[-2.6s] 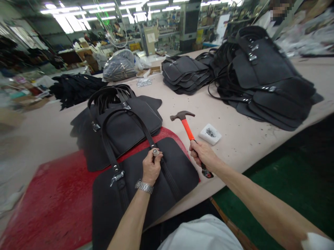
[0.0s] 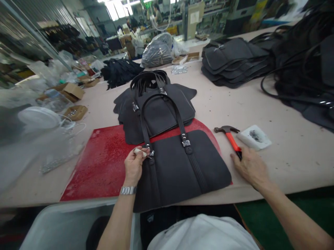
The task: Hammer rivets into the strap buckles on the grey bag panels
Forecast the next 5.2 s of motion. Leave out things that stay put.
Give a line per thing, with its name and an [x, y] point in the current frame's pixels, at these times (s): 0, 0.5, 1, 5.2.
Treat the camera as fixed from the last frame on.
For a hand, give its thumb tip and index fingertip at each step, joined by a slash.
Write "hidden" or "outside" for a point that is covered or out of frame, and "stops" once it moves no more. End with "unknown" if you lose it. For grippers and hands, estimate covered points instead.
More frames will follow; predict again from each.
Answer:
claw hammer with orange and black handle: [236, 148] [231, 149] [149, 164] [231, 141]
left hand: [142, 149]/[141, 147] [148, 155]/[146, 151] [151, 155]/[150, 152] [143, 104]/[136, 108]
right hand: [233, 153]/[237, 150] [228, 146]/[230, 152] [166, 156]/[174, 160] [181, 157]/[178, 147]

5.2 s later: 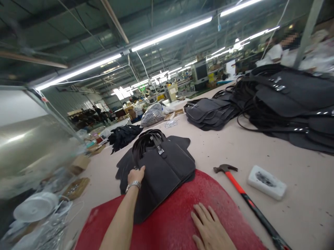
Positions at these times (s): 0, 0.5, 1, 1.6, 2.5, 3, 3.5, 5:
claw hammer with orange and black handle: [242, 192] [242, 192] [242, 192] [243, 194] [244, 194] [232, 213] [233, 197] [256, 209]
small metal rivet punch: hidden hidden hidden [188, 203] [192, 206] [198, 207] [197, 206] [167, 211]
grey bag panel with buckled strap: [159, 174] [165, 195] outside outside outside outside outside outside
left hand: [145, 167]/[139, 172] [146, 177]/[139, 181] [162, 227]/[151, 230] [191, 200]/[187, 197] [199, 206]/[196, 204] [204, 208]/[202, 205] [204, 209]/[202, 206] [177, 220]/[174, 204]
right hand: [199, 234]/[191, 215] [203, 230]/[195, 213] outside/[211, 228] [248, 204]/[252, 204] [240, 192]/[245, 202] [242, 221]/[250, 224] [238, 209]/[251, 216] [224, 211]/[221, 196]

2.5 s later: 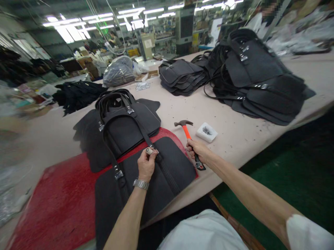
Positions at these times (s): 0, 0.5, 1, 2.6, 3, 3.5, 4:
claw hammer with orange and black handle: [189, 140] [177, 150] [177, 136] [194, 147] [196, 145] [191, 147] [148, 143]
small metal rivet punch: [150, 151] [154, 151] [154, 151] [118, 151] [104, 182] [106, 180] [114, 177]
grey bag panel with buckled strap: [145, 185] [145, 185] [145, 185] [150, 183] stops
left hand: [156, 151]/[154, 150] [159, 151]/[158, 150] [159, 152]/[158, 151] [126, 156]/[126, 147] [104, 179]/[106, 177] [109, 179]/[112, 173] [119, 177]/[118, 175]
right hand: [187, 139]/[188, 145] [181, 153]/[186, 154] [178, 143]/[186, 147] [174, 152]/[174, 143] [196, 148]/[200, 147] [189, 150]/[192, 151] [147, 153]/[153, 155]

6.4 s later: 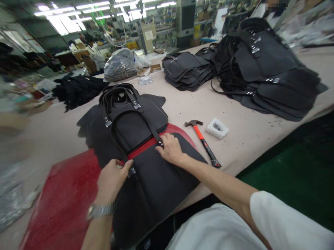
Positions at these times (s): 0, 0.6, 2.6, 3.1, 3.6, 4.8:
grey bag panel with buckled strap: [156, 182] [159, 186] [157, 186] [154, 189] [145, 189] hidden
right hand: [157, 152]/[160, 144] [161, 149]/[162, 145] [180, 240]/[175, 243] [183, 243]/[174, 245] [182, 245]/outside [127, 241]/[119, 232]

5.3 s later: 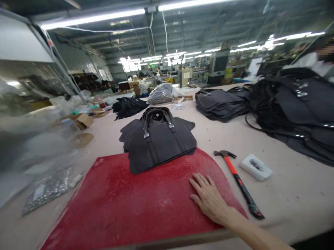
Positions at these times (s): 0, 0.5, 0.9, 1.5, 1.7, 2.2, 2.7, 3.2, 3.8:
claw hammer with orange and black handle: [235, 175] [235, 175] [235, 175] [235, 175] [235, 175] [235, 175] [235, 173] [238, 169] [250, 152]
small metal rivet punch: hidden hidden hidden hidden hidden [151, 186] [185, 166] [191, 166] [192, 169]
grey bag panel with buckled strap: [162, 144] [165, 146] [167, 147] [179, 205] [186, 221] [180, 206] [185, 203] stops
right hand: [191, 194]/[189, 182] [193, 195]/[189, 180] [195, 193]/[191, 178] [206, 214]/[203, 197] [219, 227]/[210, 205] [230, 181]/[230, 173] [237, 180]/[238, 178] [235, 166]/[237, 172] [242, 160]/[245, 168]

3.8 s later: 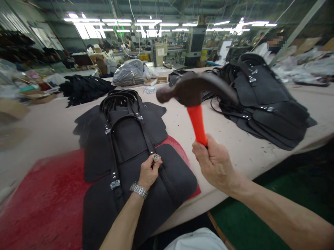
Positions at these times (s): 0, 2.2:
small metal rivet punch: [156, 158] [100, 190]
left hand: [161, 161]/[160, 158] [99, 187]/[101, 185]

